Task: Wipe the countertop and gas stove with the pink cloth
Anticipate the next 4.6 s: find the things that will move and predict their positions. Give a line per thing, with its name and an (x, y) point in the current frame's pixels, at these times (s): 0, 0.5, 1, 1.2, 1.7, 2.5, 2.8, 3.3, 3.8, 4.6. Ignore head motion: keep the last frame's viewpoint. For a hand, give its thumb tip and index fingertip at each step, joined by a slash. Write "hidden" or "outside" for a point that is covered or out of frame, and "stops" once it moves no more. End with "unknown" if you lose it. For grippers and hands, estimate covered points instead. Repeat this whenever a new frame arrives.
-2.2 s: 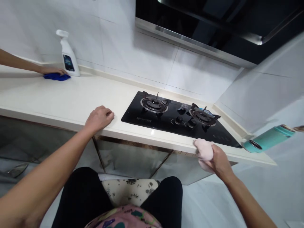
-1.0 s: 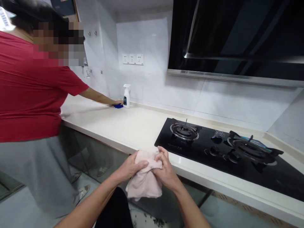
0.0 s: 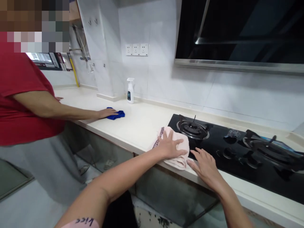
pink cloth: (173, 148) (156, 126) (155, 133) (146, 147) (147, 143) (140, 148) (138, 149) (135, 149) (108, 134) (185, 169)
left hand: (188, 151)/(182, 139) (163, 124)/(161, 120) (160, 134)/(160, 131) (152, 149)/(153, 143) (160, 139)/(159, 133) unknown
right hand: (190, 160)/(190, 152) (193, 162)/(192, 153) (191, 160)/(191, 152) (191, 160)/(190, 153) (192, 162)/(192, 154) (192, 164)/(192, 155) (192, 163)/(192, 154) (194, 164)/(194, 155) (191, 161)/(191, 153) (203, 155)/(196, 153)

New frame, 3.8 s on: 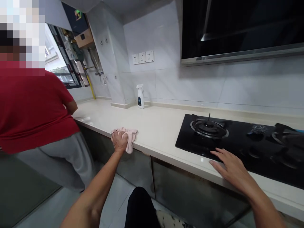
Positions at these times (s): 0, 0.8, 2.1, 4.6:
pink cloth: (126, 138) (206, 170) (204, 168) (170, 168)
left hand: (125, 134)/(126, 134) (217, 188)/(217, 172) (210, 185)/(218, 172) (175, 163)/(164, 149)
right hand: (212, 161)/(211, 153) (225, 154)/(216, 153) (220, 155)/(212, 156) (217, 158)/(213, 157)

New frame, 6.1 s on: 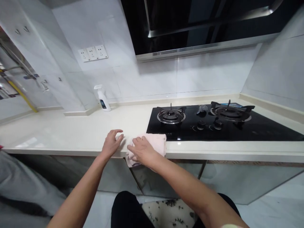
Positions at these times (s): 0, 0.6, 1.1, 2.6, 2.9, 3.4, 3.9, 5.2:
pink cloth: (150, 148) (225, 153) (215, 146) (140, 151) (169, 152) (237, 153) (297, 156) (201, 160)
right hand: (132, 159)/(130, 150) (212, 159)/(204, 147) (215, 134)/(218, 124) (135, 157)/(128, 154) (167, 155)/(161, 154) (239, 158)/(236, 146) (302, 147)/(294, 136) (196, 163)/(191, 161)

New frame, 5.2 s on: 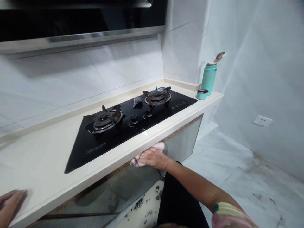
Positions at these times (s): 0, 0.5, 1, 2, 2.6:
pink cloth: (147, 155) (195, 129) (189, 136) (92, 202) (117, 185)
right hand: (144, 160)/(139, 161) (197, 123)/(194, 119) (191, 130)/(189, 124) (88, 214)/(80, 216) (121, 194)/(110, 202)

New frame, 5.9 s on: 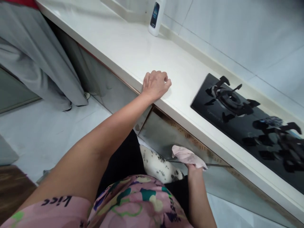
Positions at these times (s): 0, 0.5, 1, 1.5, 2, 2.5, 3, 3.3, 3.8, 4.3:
pink cloth: hidden (191, 178) (237, 142) (232, 125) (214, 120) (189, 107) (234, 128) (217, 120) (252, 150) (301, 171)
left hand: (168, 81)/(167, 82) (167, 80)/(166, 83) (167, 80)/(166, 84) (166, 80)/(165, 84) (167, 81)/(165, 85) (165, 80)/(163, 83) (165, 80)/(162, 83) (164, 79)/(160, 81) stops

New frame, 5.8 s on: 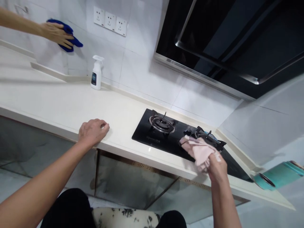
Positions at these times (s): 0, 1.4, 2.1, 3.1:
pink cloth: (199, 152) (143, 139) (226, 163) (130, 143)
left hand: (107, 125)/(106, 127) (106, 125)/(104, 126) (106, 125)/(103, 125) (115, 126)/(116, 124)
right hand: (206, 151)/(206, 147) (139, 147)/(139, 140) (230, 168)/(232, 167) (147, 142)/(146, 135)

